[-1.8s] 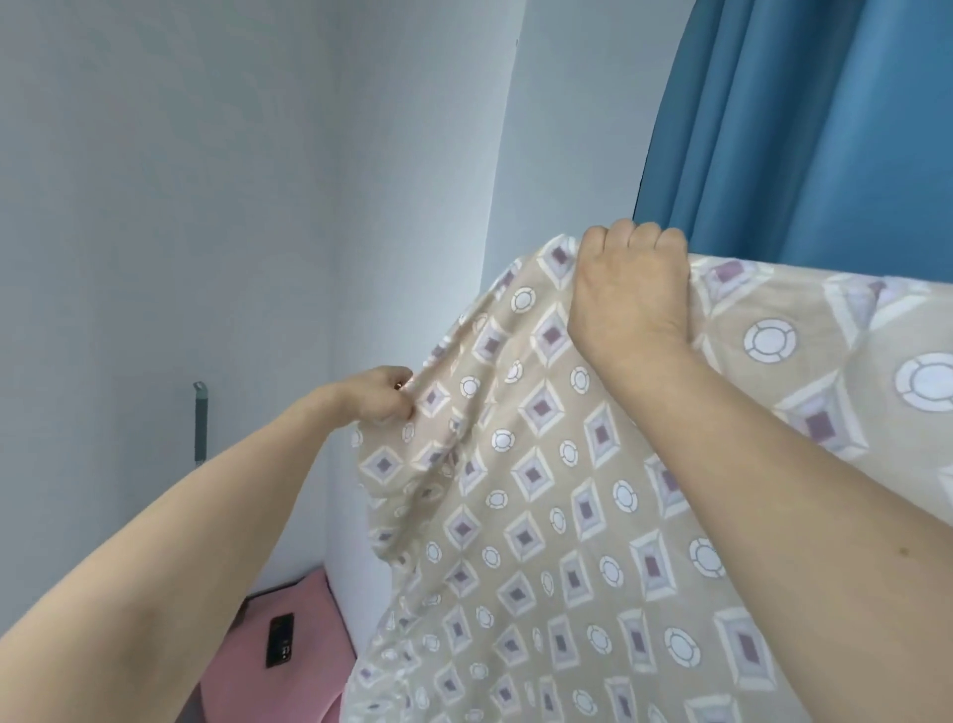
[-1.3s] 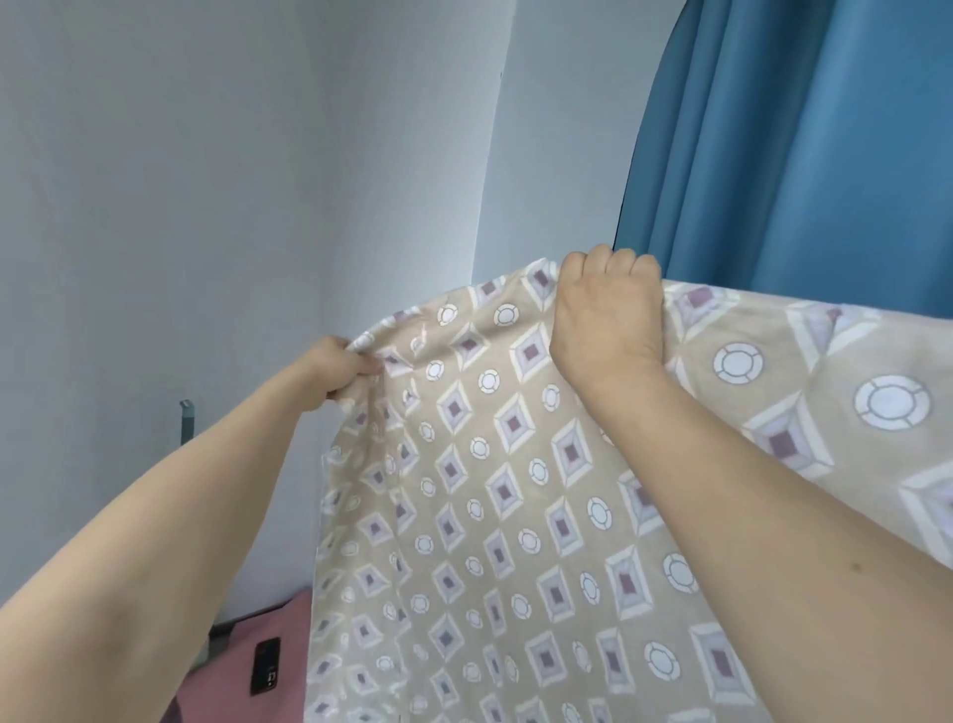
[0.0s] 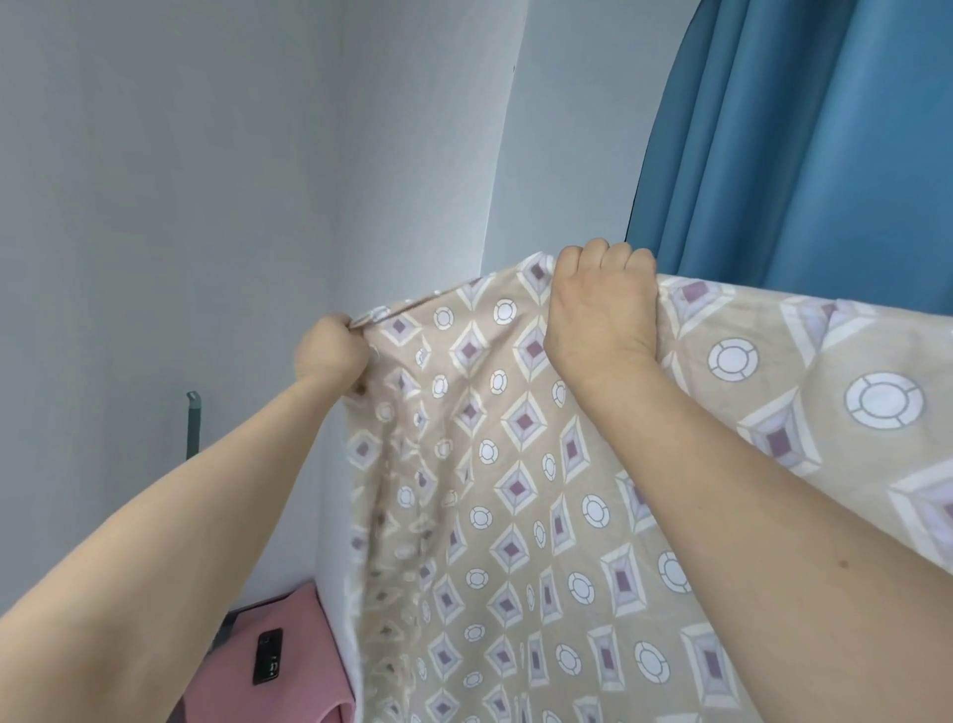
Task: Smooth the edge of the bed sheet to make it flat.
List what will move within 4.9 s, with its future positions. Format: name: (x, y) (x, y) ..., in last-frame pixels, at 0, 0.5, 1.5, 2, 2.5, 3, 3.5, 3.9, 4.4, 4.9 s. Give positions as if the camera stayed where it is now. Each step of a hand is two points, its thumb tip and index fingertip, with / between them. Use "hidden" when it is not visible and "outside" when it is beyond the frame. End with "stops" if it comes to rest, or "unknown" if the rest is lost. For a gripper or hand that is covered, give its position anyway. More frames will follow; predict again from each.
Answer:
beige patterned bed sheet: (596, 522) (584, 526) (567, 527) (663, 545) (758, 640) outside outside outside outside outside
left hand: (345, 343)/(357, 349) (329, 308)/(331, 329) (365, 304)/(359, 255) (473, 304)/(476, 317) (621, 235)/(590, 286) (644, 227)/(622, 286) (851, 253)/(791, 316) outside outside outside
right hand: (578, 293)/(583, 264) (570, 291)/(576, 259) (564, 291)/(569, 261) (617, 266)/(635, 249) (678, 287)/(740, 303) outside outside outside unknown

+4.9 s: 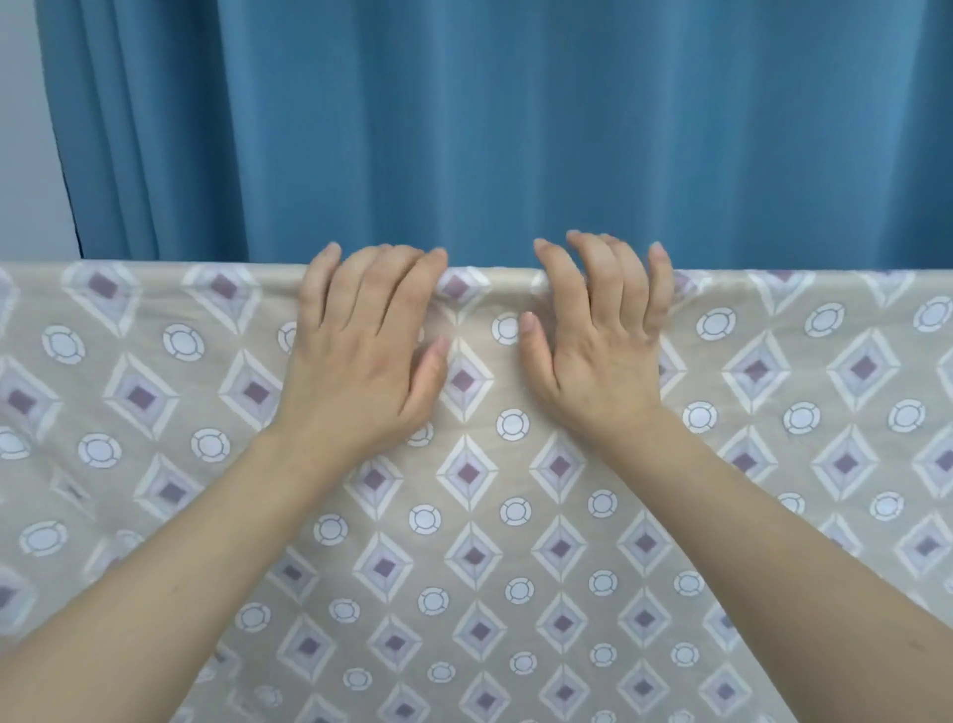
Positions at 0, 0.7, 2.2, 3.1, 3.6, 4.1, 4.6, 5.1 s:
beige patterned bed sheet: (484, 507) (370, 565) (325, 594) (287, 505) (289, 519) (427, 484) (569, 481) (646, 478)
left hand: (430, 324)/(422, 256) (275, 447)/(234, 387) (257, 616)/(235, 555) (94, 263)/(136, 271) outside (373, 215)/(345, 260) (492, 251)/(470, 297) (686, 263)/(638, 303)
right hand: (535, 301)/(550, 244) (392, 495)/(355, 424) (379, 609)/(342, 529) (183, 275)/(261, 284) (179, 279)/(257, 278) (448, 261)/(483, 339) (551, 287)/(598, 294) (751, 209)/(796, 285)

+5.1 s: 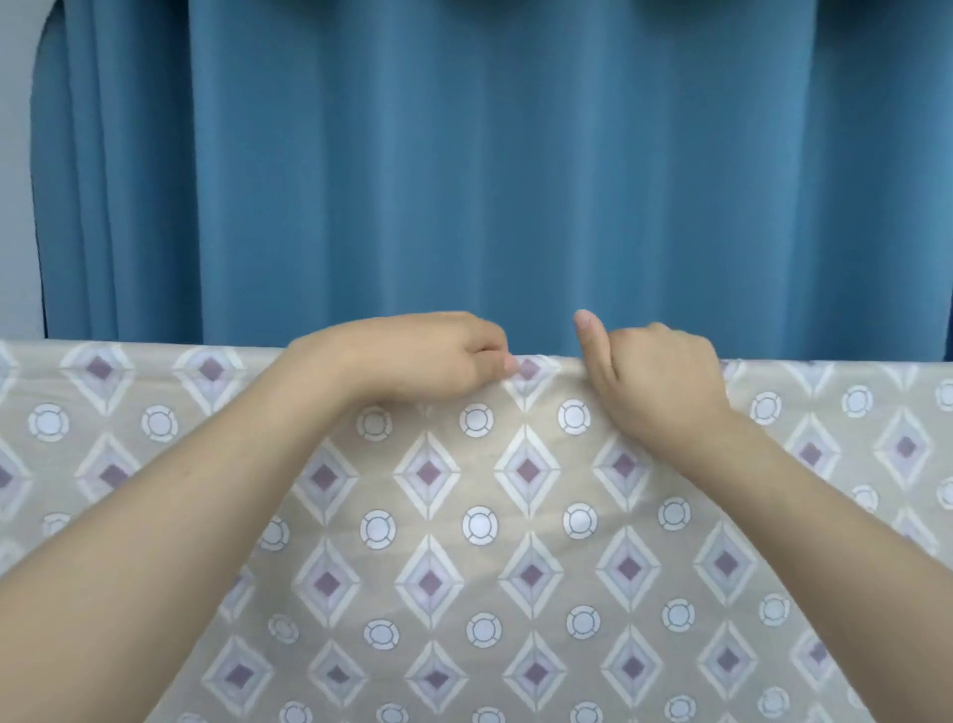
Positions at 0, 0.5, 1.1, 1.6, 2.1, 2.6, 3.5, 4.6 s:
beige patterned bed sheet: (491, 544) (567, 544) (659, 540) (731, 547) (825, 555) (880, 547) (927, 579) outside
left hand: (524, 352)/(492, 383) (547, 361)/(523, 361) (621, 374)/(613, 371) (684, 365)/(703, 361) (863, 365)/(830, 369) (918, 371)/(882, 374) (864, 448)/(920, 453) (893, 552)/(861, 523)
right hand: (586, 306)/(631, 369) (738, 305)/(755, 378) (851, 308)/(869, 383) (883, 353)/(874, 346) (913, 380)/(935, 351) outside outside (943, 392)/outside

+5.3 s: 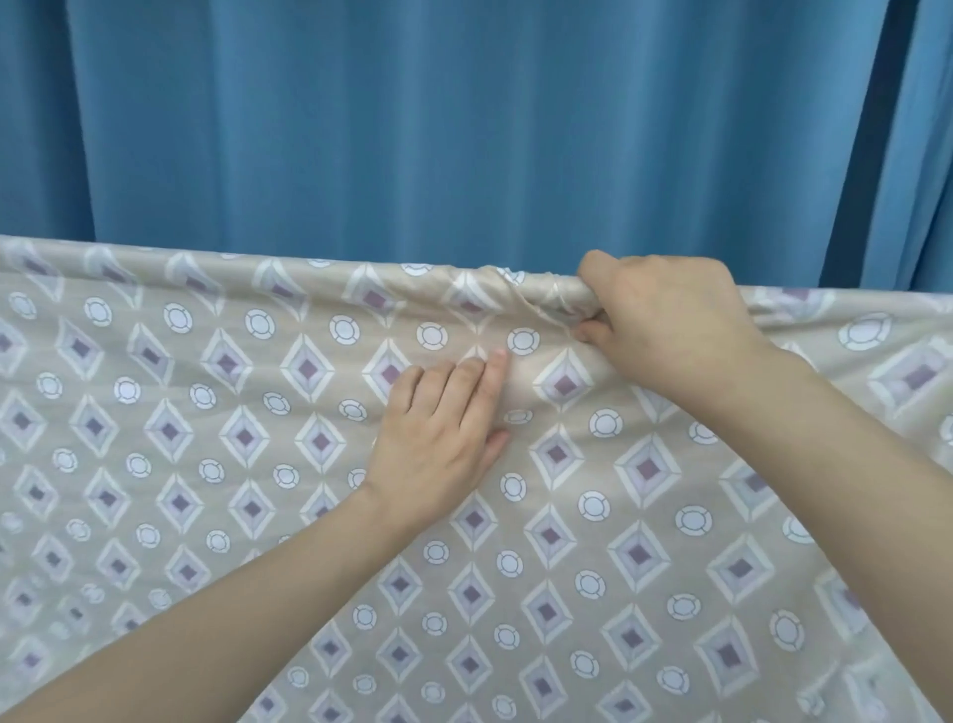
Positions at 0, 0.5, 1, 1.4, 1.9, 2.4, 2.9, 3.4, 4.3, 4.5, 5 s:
beige patterned bed sheet: (514, 507) (525, 511) (510, 500) (597, 491) (712, 499) (743, 508) (737, 506) (781, 526) (752, 519) (735, 507) (717, 515)
left hand: (498, 419)/(485, 350) (481, 423)/(492, 424) (511, 288)/(483, 265) (613, 282)/(596, 250) (914, 289)/(876, 299) (944, 322)/(930, 335) (936, 364)/outside (901, 321)/outside (871, 319)/(911, 312) (841, 343)/(775, 328) (728, 335)/(753, 314)
right hand: (578, 302)/(609, 286) (567, 304)/(617, 293) (590, 304)/(638, 299) (889, 268)/(887, 324) outside outside outside outside outside outside (946, 242)/(924, 316)

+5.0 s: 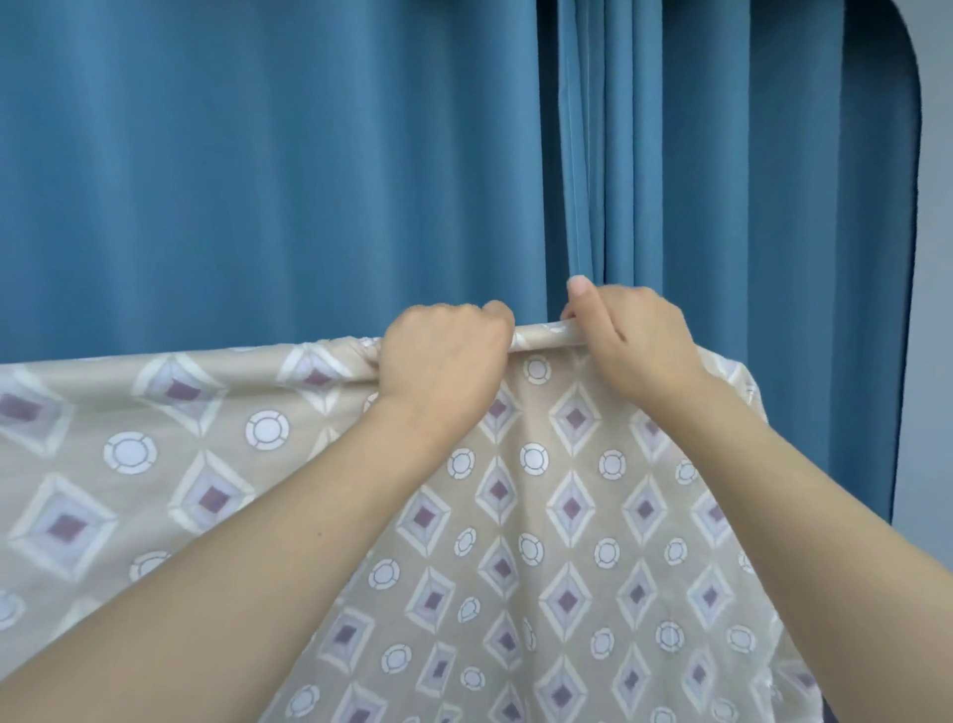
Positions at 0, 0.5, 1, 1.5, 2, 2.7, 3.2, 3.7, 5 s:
beige patterned bed sheet: (476, 537) (405, 554) (309, 554) (307, 577) (425, 582) (428, 565) (501, 511) (532, 491) (310, 556)
left hand: (460, 371)/(466, 353) (423, 356)/(330, 366) (250, 306)/(206, 355) (299, 423)/(261, 345) (419, 611)/(425, 504) (412, 462)/(421, 385) (520, 309)/(484, 343) (487, 349)/(484, 322) (179, 460)/(147, 393)
right hand: (570, 283)/(580, 334) (554, 312)/(557, 340) (457, 301)/(474, 343) (388, 358)/(396, 323) (490, 464)/(516, 400) (525, 374)/(548, 315) (580, 333)/(597, 332) (569, 323)/(573, 350) (318, 359)/(375, 363)

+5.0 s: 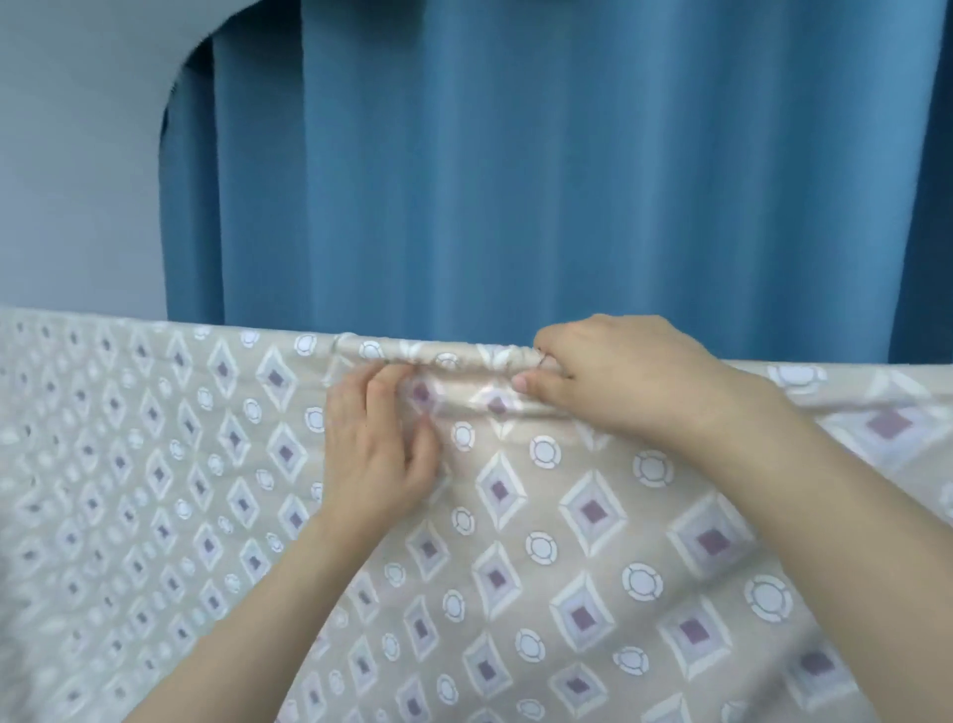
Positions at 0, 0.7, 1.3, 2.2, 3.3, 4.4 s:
beige patterned bed sheet: (476, 537) (334, 513) (234, 503) (182, 502) (78, 433) outside
left hand: (416, 422)/(405, 369) (281, 354)/(279, 363) (234, 397)/(223, 373) (143, 434)/(121, 432) outside outside
right hand: (512, 365)/(567, 378) (353, 345)/(381, 343) (249, 327)/(265, 333) (187, 344)/(177, 317) (7, 325)/(23, 303) (15, 338)/outside

